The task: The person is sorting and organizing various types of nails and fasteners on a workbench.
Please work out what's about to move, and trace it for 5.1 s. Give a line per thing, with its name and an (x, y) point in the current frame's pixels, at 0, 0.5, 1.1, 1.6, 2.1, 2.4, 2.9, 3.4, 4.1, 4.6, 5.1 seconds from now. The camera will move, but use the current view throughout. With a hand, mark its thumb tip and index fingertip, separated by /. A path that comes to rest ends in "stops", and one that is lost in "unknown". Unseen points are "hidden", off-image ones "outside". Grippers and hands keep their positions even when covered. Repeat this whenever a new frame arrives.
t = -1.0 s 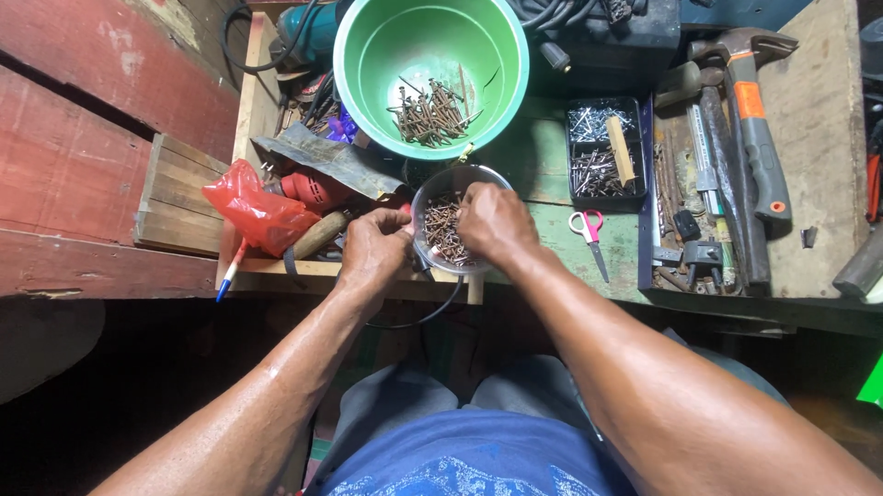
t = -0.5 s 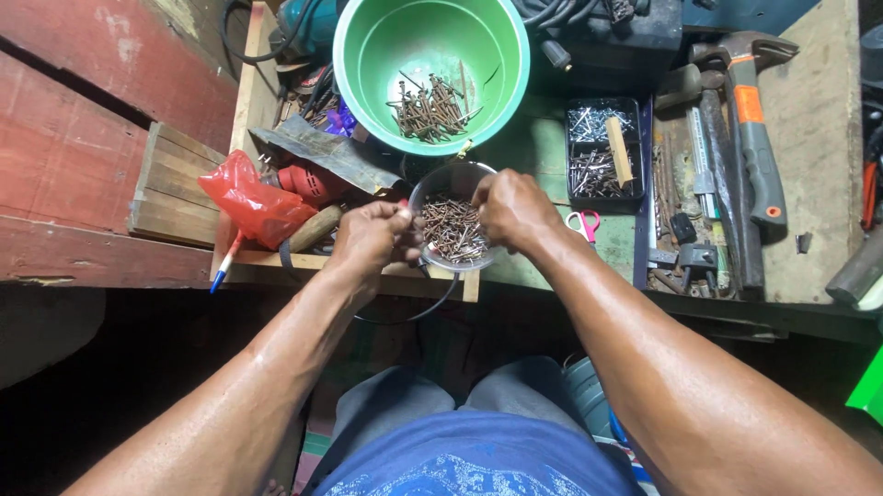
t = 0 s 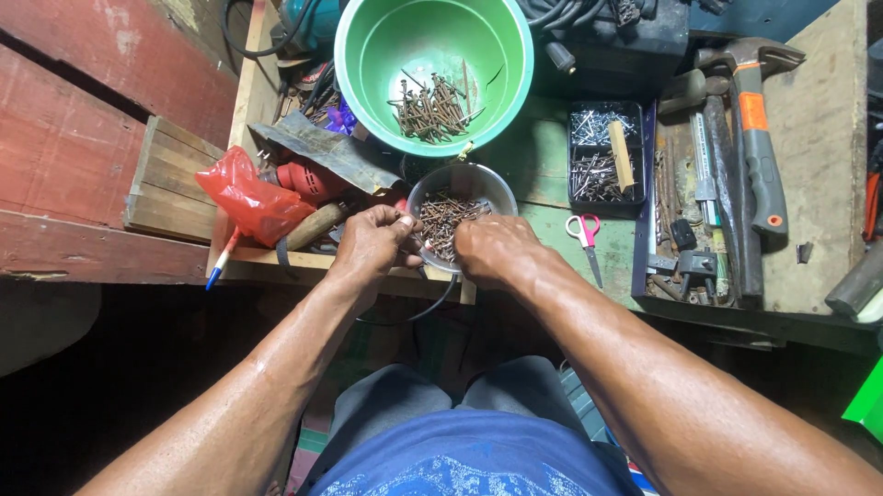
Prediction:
small bunch of rusty nails: hidden hidden hidden hidden hidden hidden (443, 215) (428, 219) (401, 236) stops
left hand: (410, 216)/(417, 225) (411, 215)/(416, 224) (409, 213)/(416, 221) (408, 212)/(413, 220) (409, 209)/(416, 219) (409, 208)/(415, 215) (423, 200)/(435, 193) (415, 200)/(424, 199) (397, 207)/(408, 203) (396, 212)/(406, 211) (398, 212)/(405, 210)
right hand: (477, 251)/(478, 254) (474, 226)/(471, 214) (483, 214)/(477, 211) (468, 204)/(474, 208) (469, 208)/(465, 213) (479, 211)/(475, 214) (467, 209)/(449, 212) (463, 206)/(457, 210) (494, 199)/(487, 188) (487, 218)/(485, 227) (494, 202)/(486, 205)

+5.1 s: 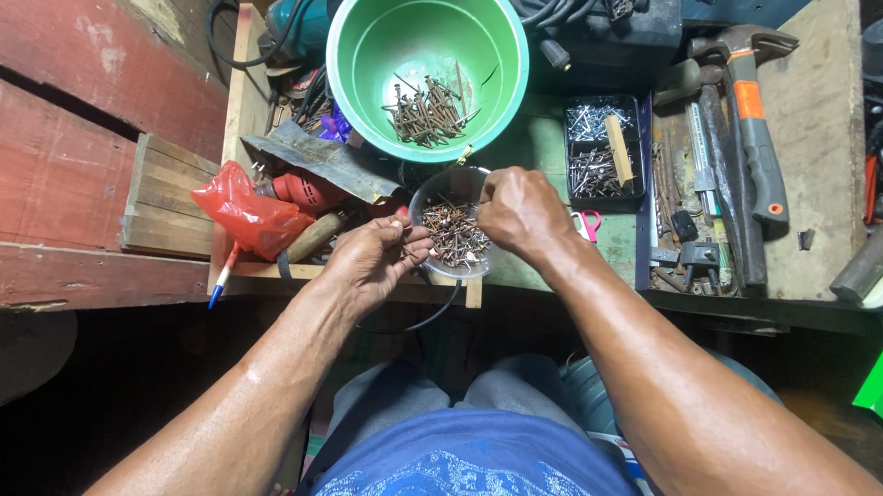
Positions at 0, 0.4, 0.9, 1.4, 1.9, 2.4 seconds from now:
small bunch of rusty nails: (404, 248) (419, 229) (408, 231) (405, 241) (404, 247) (411, 247)
left hand: (401, 223)/(408, 220) (404, 195)/(424, 205) (393, 203)/(405, 204) (390, 212)/(405, 212) (396, 209)/(409, 209) (399, 206)/(413, 209)
right hand: (498, 209)/(490, 212) (452, 198)/(450, 191) (475, 218)/(473, 221) (473, 232)/(478, 231) (471, 195)/(466, 204) (464, 206)/(458, 193)

